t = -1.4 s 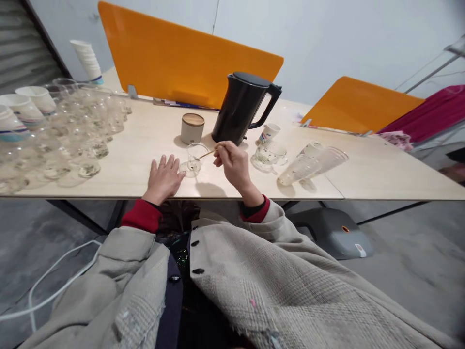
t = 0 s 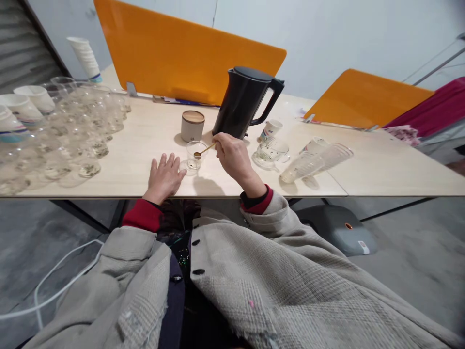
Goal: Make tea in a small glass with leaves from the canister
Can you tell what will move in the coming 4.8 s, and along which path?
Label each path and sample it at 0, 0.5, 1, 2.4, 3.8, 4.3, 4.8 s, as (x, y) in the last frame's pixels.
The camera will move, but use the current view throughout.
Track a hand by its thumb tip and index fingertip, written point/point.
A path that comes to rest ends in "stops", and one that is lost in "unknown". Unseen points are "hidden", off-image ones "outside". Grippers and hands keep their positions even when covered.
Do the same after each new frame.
long gold spoon: (206, 149) (207, 152) (205, 152) (216, 144) (277, 152) stops
right hand: (218, 143)/(210, 145) (217, 146)/(208, 149) (223, 142)/(218, 145) (233, 137)/(227, 139) (203, 164)/(214, 141) (190, 162)/(199, 139) (193, 164)/(203, 141)

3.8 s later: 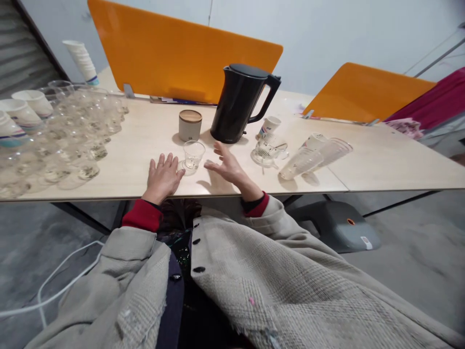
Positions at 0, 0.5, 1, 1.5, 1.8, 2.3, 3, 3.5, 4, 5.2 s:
small clear plastic cup: (193, 156) (197, 152) (200, 156) (199, 161) (189, 163) (177, 171) (150, 174) (49, 194) (55, 185) outside
left hand: (182, 169)/(177, 158) (182, 169)/(178, 158) (182, 169)/(179, 158) (183, 170)/(178, 158) (191, 179)/(181, 150) (189, 178)/(177, 157) (161, 181)/(140, 164) (73, 192)/(28, 189) (81, 187)/(40, 184) (16, 205)/outside
right hand: (201, 163)/(212, 139) (188, 162)/(196, 138) (191, 163)/(200, 140) (192, 168)/(198, 143) (184, 173)/(189, 145) (178, 179)/(178, 150) (179, 177)/(179, 152) (178, 178)/(177, 156) (178, 178)/(175, 161) (177, 181)/(173, 166)

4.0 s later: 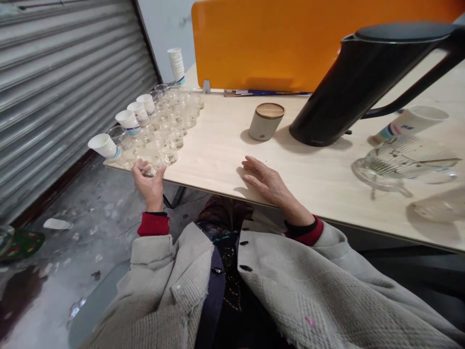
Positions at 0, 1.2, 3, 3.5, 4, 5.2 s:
small clear plastic cup: (149, 163) (113, 177) hidden hidden (211, 96) (211, 96)
left hand: (162, 168)/(142, 161) (130, 173)/(108, 177) (213, 168)/(210, 159) (211, 169)/(207, 159) (210, 166)/(206, 158) unknown

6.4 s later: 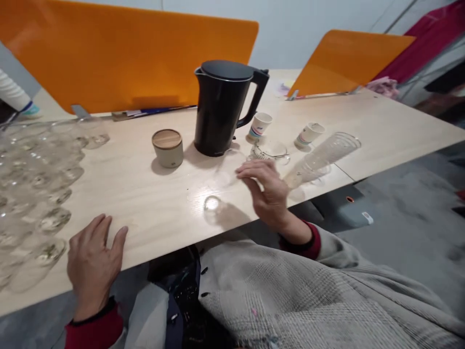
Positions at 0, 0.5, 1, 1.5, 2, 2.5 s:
small clear plastic cup: (231, 169) (174, 180) (177, 177) stops
right hand: (244, 175)/(238, 179) (176, 183)/(177, 191) (190, 179)/(181, 178) (195, 194)/(187, 193) (207, 171)/(197, 166) (155, 148)/(158, 126)

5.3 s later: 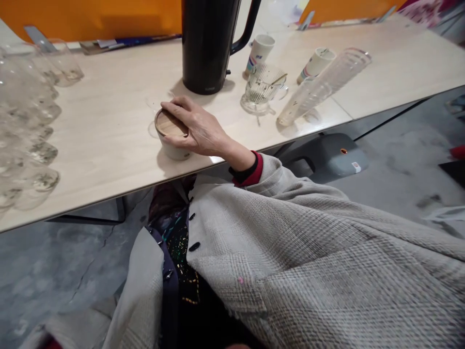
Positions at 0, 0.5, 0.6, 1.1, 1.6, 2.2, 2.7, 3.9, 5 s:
long gold spoon: (275, 82) (275, 82) (275, 82) (275, 82) (275, 82) (275, 82) (274, 80) hidden (203, 144)
gray ceramic tea canister: (175, 142) (175, 142) (176, 142) (169, 146) (166, 144) (170, 140) (169, 140) (179, 150) (179, 153)
round wooden lid: (171, 124) (171, 125) (172, 125) (164, 129) (163, 130) (223, 112) (240, 119) stops
right hand: (155, 137)/(156, 112) (157, 137)/(154, 107) (157, 138)/(154, 107) (152, 143)/(152, 111) (149, 140)/(151, 113) (209, 114)/(216, 99) (262, 84)/(271, 79) unknown

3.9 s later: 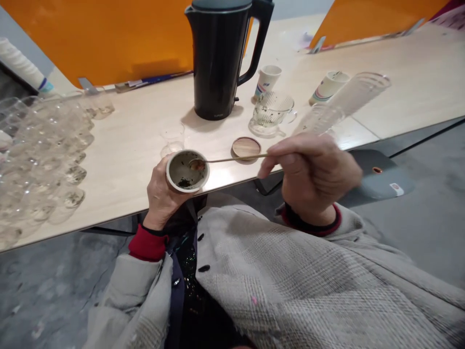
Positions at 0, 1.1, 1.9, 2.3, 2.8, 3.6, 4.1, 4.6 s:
long gold spoon: hidden (205, 169) (205, 154) (207, 135) (182, 124) (230, 86) (275, 105) (276, 109)
gray ceramic tea canister: (187, 174) (188, 176) (182, 169) stops
left hand: (199, 187)/(172, 156) (202, 190)/(173, 158) (194, 185)/(167, 156) (194, 184)/(167, 156) (193, 184)/(166, 158) (190, 182)/(164, 157) (191, 181)/(164, 157) (193, 184)/(166, 158)

